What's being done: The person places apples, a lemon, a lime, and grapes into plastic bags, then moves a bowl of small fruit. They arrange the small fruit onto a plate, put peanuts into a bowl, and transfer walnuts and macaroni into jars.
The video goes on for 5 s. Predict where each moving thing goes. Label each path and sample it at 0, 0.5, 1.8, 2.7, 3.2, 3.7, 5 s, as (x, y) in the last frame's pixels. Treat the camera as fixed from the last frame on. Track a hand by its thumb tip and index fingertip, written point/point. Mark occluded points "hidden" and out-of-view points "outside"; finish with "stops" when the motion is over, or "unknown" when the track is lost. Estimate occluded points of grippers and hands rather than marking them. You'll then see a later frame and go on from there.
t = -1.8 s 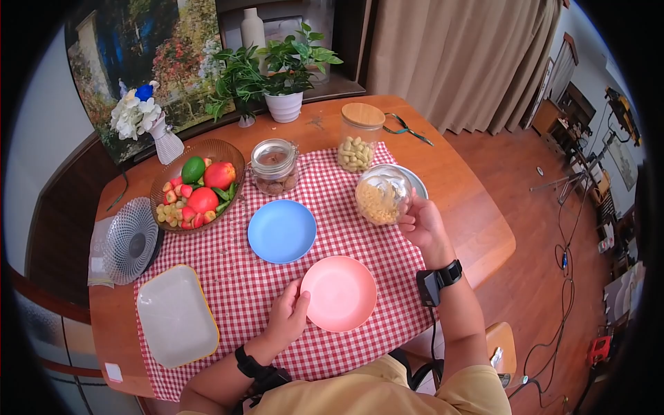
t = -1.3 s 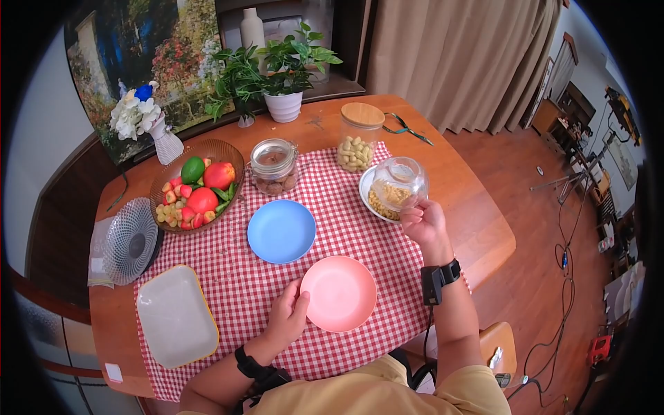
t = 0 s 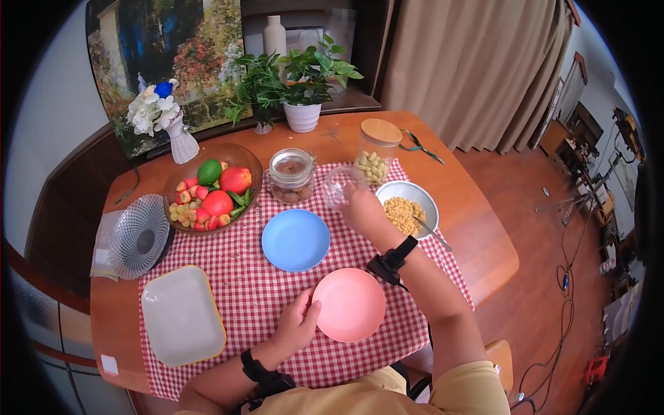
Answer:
tall clear jar: (375, 158) (373, 157) (378, 228) (372, 245) (372, 245) (370, 245) (365, 345)
round wooden lid: (381, 131) (375, 127) (404, 202) (449, 212) (424, 277) (405, 273) (405, 273)
peanuts in shells: (370, 168) (370, 167) (374, 239) (365, 258) (365, 258) (365, 258) (358, 339)
right hand: (339, 207)/(348, 195) (359, 137)/(379, 115) (395, 229)/(402, 162) (466, 204)/(435, 183) (452, 274)/(436, 275) (382, 262)/(393, 253) (359, 273)/(342, 291)

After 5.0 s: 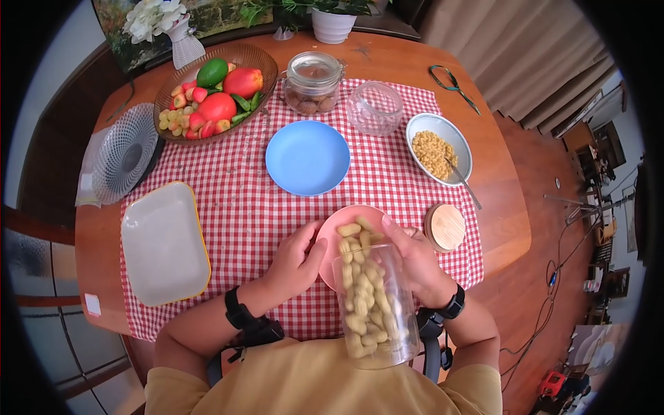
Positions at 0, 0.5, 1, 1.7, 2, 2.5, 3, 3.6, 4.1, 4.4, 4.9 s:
tall clear jar: (376, 303) (385, 297) (399, 299) (405, 291) (405, 296) (441, 253) (410, 163) (413, 173) stops
round wooden lid: (445, 227) (445, 227) (445, 227) (445, 227) (445, 227) (445, 227) (446, 226) (447, 226) (447, 226) (475, 223) (448, 157)
peanuts in shells: (365, 290) (360, 266) (360, 258) (359, 251) stops
right hand: (387, 213)/(359, 231) (391, 204)/(347, 217) (424, 200)/(366, 221) (415, 218)/(416, 259) (420, 221)/(421, 262) (531, 198)/(503, 210) (443, 132)/(446, 162) (441, 223)/(459, 211) (435, 242)/(455, 206) (489, 224)/(478, 203) (462, 141)/(464, 129)

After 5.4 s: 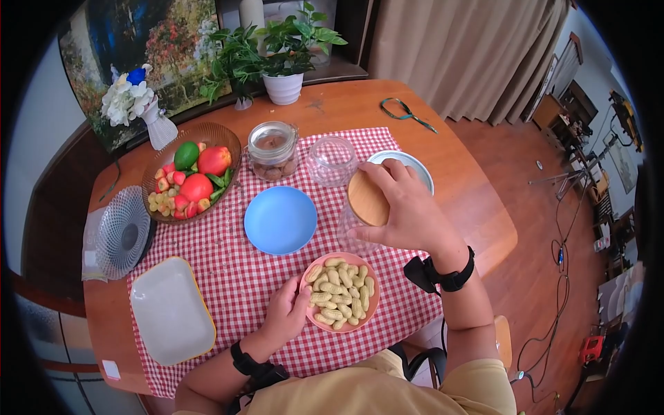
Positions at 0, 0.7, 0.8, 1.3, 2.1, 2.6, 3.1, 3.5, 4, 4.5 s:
small round glass jar: (332, 162) (332, 162) (332, 162) (332, 162) (332, 162) (329, 158) (334, 142) stops
tall clear jar: (366, 215) (369, 220) (372, 218) (391, 111) (381, 124) stops
round wooden lid: (373, 197) (380, 206) (393, 203) (410, 91) (392, 104) (386, 101) stops
glass clip-top jar: (273, 151) (273, 151) (273, 151) (273, 151) (273, 151) (273, 151) (272, 152) (272, 157) (276, 160) (294, 175)
brown walnuts: (274, 167) (274, 167) (274, 167) (274, 167) (274, 167) (274, 167) (273, 166) (273, 170) (277, 175) (294, 190)
right hand: (358, 227)/(369, 165) (370, 234)/(374, 174) (380, 232)/(389, 169) (393, 107)/(418, 71) (335, 114)/(355, 91) (320, 178)/(324, 134) (280, 127)/(294, 122) (282, 136)/(300, 141) (300, 142)/(302, 165) (322, 163)/(321, 187)

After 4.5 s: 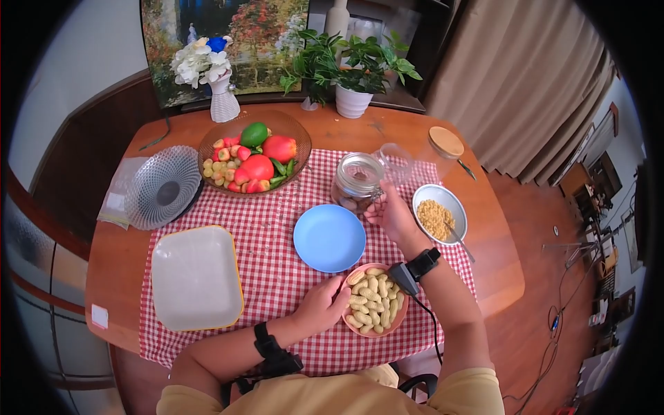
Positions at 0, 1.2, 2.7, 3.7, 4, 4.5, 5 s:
pink bowl: (375, 300) (375, 300) (375, 300) (456, 281) stops
blue plate: (329, 238) (329, 238) (329, 238) (329, 238) (329, 238) (313, 236) (363, 302)
glass clip-top jar: (358, 184) (385, 221) (382, 219) (383, 219) (383, 219) (382, 217) (379, 215)
peanuts in shells: (373, 300) (373, 300) (373, 300) (452, 281) (458, 280) stops
brown walnuts: (355, 197) (384, 223) (380, 230) (386, 228) stops
left hand: (349, 291)/(347, 285) (347, 289)/(349, 277) (346, 289)/(349, 279) (348, 291)/(353, 283) (351, 291)/(354, 287) (298, 263)/(309, 276) (344, 278)/(321, 282)
right hand: (385, 180)/(378, 201) (410, 227)/(399, 249) (400, 225)/(395, 240) (478, 283)/(470, 289) (453, 280)/(454, 287) (406, 227)/(410, 239) (398, 228)/(403, 238)

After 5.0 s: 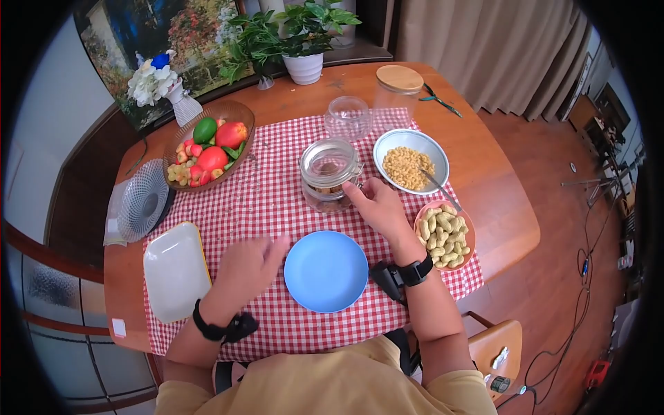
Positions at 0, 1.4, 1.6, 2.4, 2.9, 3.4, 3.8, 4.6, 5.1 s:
glass clip-top jar: (330, 175) (329, 189) (324, 194) (329, 233) (324, 242) (326, 211) (325, 180) (302, 137) (307, 141)
brown walnuts: (329, 187) (327, 187) (321, 191) (327, 245) (323, 280) (325, 273) stops
left hand: (290, 250)/(275, 256) (230, 156)/(250, 150) (227, 168)/(251, 163) (238, 191)/(264, 203) (242, 184)/(259, 209) (242, 184)/(263, 184) (238, 181)/(276, 174) (260, 185)/(287, 187) (266, 185)/(287, 186)
right hand: (347, 186)/(364, 196) (343, 205)/(345, 172) (341, 216)/(349, 171) (352, 258)/(345, 201) (349, 261)/(338, 221) (338, 235)/(346, 182) (344, 187)/(334, 189) (299, 137)/(298, 146) (315, 138)/(305, 149)

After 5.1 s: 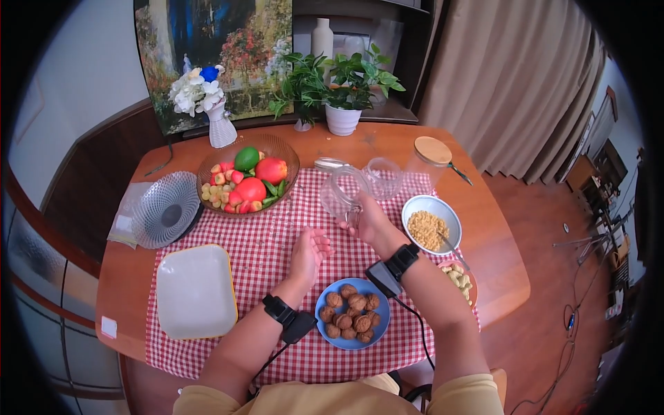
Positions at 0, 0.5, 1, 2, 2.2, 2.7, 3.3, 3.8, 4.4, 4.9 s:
glass clip-top jar: (345, 193) (359, 238) (355, 241) (360, 237) (360, 237) (357, 238) (347, 224) (351, 218) (328, 177) (325, 175)
left hand: (305, 226)/(322, 231) (298, 219)/(318, 216) (319, 228)/(307, 205) (363, 259)/(370, 235) (364, 258)/(369, 234) (327, 225)/(328, 222) (321, 223)/(316, 229) (324, 225)/(332, 244) (314, 226)/(323, 242) (315, 227)/(324, 244)
right hand: (356, 192)/(343, 200) (380, 236)/(373, 246) (385, 234)/(382, 243) (387, 247)/(390, 234) (385, 250)/(390, 231) (377, 268)/(379, 257) (385, 233)/(383, 220) (353, 238)/(365, 226) (328, 191)/(336, 194) (365, 261)/(373, 249)

